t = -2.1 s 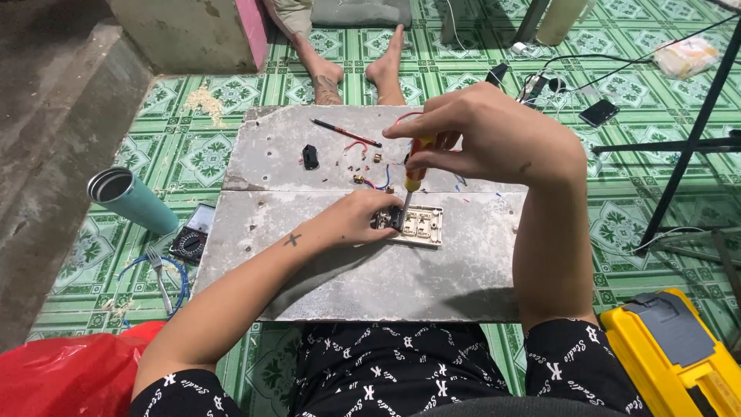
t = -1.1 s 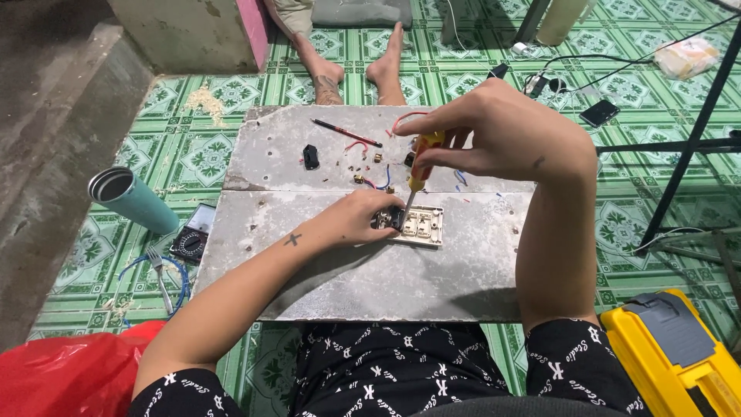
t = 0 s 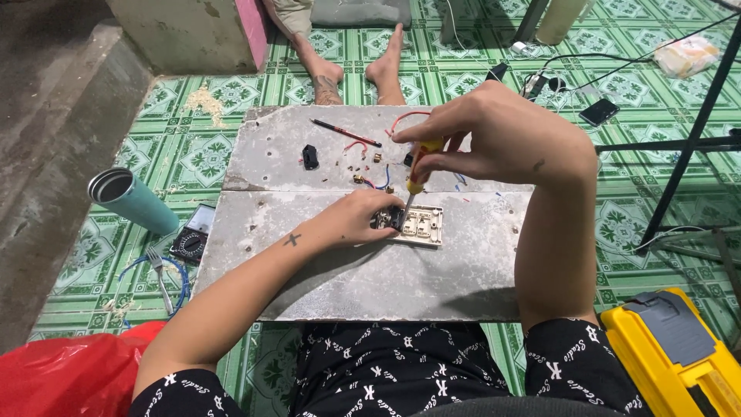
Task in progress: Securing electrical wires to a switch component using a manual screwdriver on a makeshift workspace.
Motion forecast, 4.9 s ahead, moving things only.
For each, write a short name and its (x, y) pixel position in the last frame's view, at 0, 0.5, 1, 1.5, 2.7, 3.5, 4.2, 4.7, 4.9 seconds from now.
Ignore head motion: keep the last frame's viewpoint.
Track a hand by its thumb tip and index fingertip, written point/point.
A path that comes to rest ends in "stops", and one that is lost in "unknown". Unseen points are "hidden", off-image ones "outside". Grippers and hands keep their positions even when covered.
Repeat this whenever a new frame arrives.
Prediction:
right hand: (422, 168)/(402, 143) (428, 164)/(391, 148) (423, 165)/(394, 146) (424, 176)/(392, 152) (414, 169)/(396, 144) (416, 165)/(392, 143) (429, 171)/(386, 157) (416, 178)/(392, 152) (442, 171)/(388, 154)

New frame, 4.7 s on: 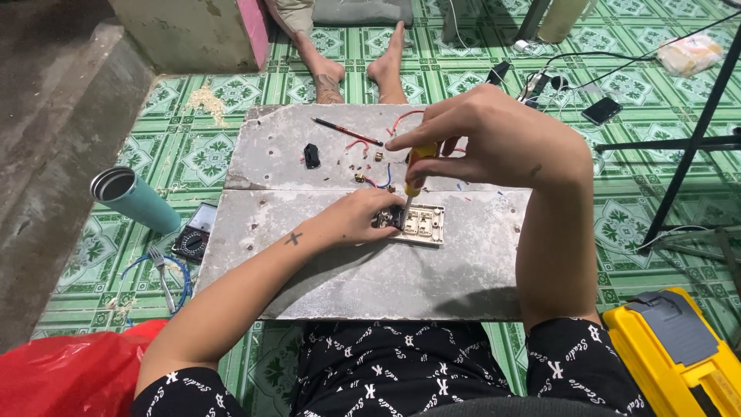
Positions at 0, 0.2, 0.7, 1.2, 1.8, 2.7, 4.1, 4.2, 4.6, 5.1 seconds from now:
right hand: (417, 177)/(393, 151) (443, 170)/(388, 152) (418, 179)/(393, 155) (428, 164)/(393, 143) (420, 175)/(390, 147) (431, 160)/(394, 135) (431, 163)/(384, 144) (426, 173)/(392, 147) (417, 180)/(392, 148) (427, 171)/(389, 148)

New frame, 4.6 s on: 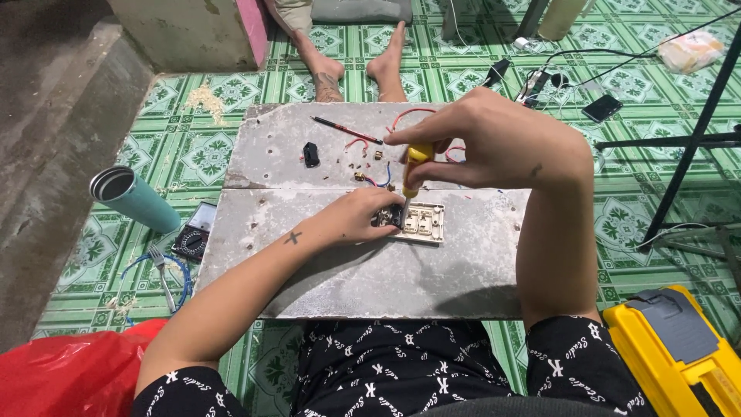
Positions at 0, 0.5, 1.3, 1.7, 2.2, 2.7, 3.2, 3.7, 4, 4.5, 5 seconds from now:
red and yellow screwdriver: (411, 183) (411, 182) (409, 183) (412, 183) (411, 179) (410, 178) (408, 178) (460, 166) (488, 130) (476, 82) (466, 92)
left hand: (392, 230)/(401, 203) (392, 230)/(401, 204) (391, 229)/(400, 204) (391, 229)/(401, 203) (391, 229)/(402, 202) (393, 229)/(402, 201) (392, 229)/(402, 203) (392, 230)/(402, 203) (392, 233)/(402, 205) (397, 237)/(407, 215) (380, 201)/(398, 197)
right hand: (417, 179)/(392, 148) (427, 171)/(389, 147) (415, 166)/(383, 151) (422, 173)/(387, 150) (416, 163)/(386, 139) (411, 170)/(384, 144) (420, 160)/(390, 133) (490, 139)/(476, 102) (520, 100)/(515, 61) (502, 56)/(503, 33) (495, 67)/(498, 56)

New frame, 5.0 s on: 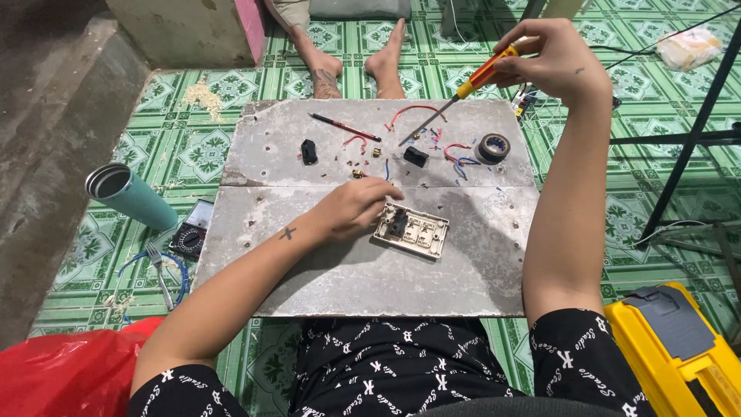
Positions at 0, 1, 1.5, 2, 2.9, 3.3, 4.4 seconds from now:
red and yellow screwdriver: (465, 90) (446, 142) stops
red and blue wires with brass terminals: (386, 171) (376, 185) (380, 182) (381, 182) (381, 166) (389, 162) (417, 179)
left hand: (380, 200)/(397, 196) (360, 167)/(363, 177) (352, 172)/(368, 197) (360, 176)/(373, 167) (368, 167)/(374, 159) (377, 167)/(381, 161) (395, 184)/(396, 181)
right hand: (495, 66)/(498, 55) (466, 106)/(478, 118) (527, 91)/(514, 97) (525, 92)/(510, 107) (541, 27)/(527, 39) (406, 157)/(393, 157) (402, 182)/(401, 180)

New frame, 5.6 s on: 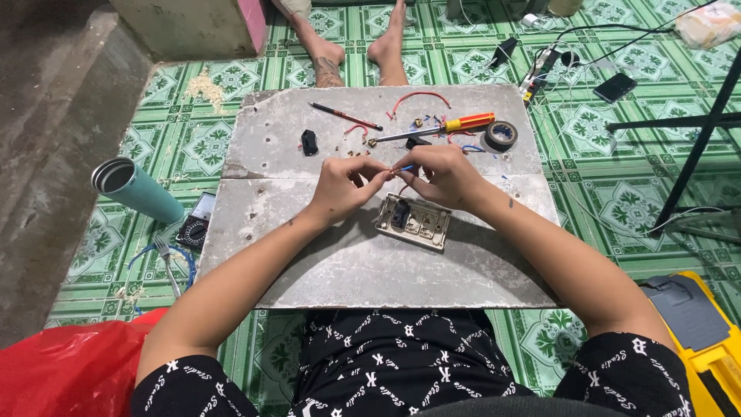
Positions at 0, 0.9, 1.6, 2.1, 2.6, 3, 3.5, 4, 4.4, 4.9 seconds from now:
red and blue wires with brass terminals: (404, 170) (402, 170) (402, 179) (407, 189) (409, 192) (409, 189) (402, 177) stops

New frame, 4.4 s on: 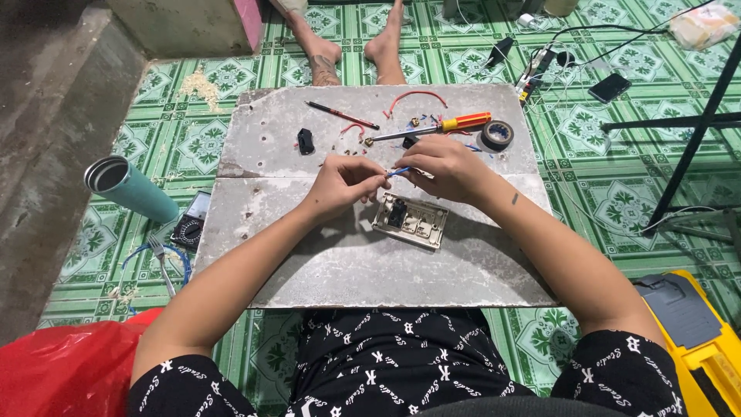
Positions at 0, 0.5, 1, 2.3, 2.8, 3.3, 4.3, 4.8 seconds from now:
left hand: (381, 180)/(388, 175) (381, 187)/(390, 177) (385, 200)/(385, 193) (381, 181)/(381, 178) (381, 180)/(384, 179) (380, 179)/(382, 177) (385, 182)/(383, 173) (382, 204)/(389, 193)

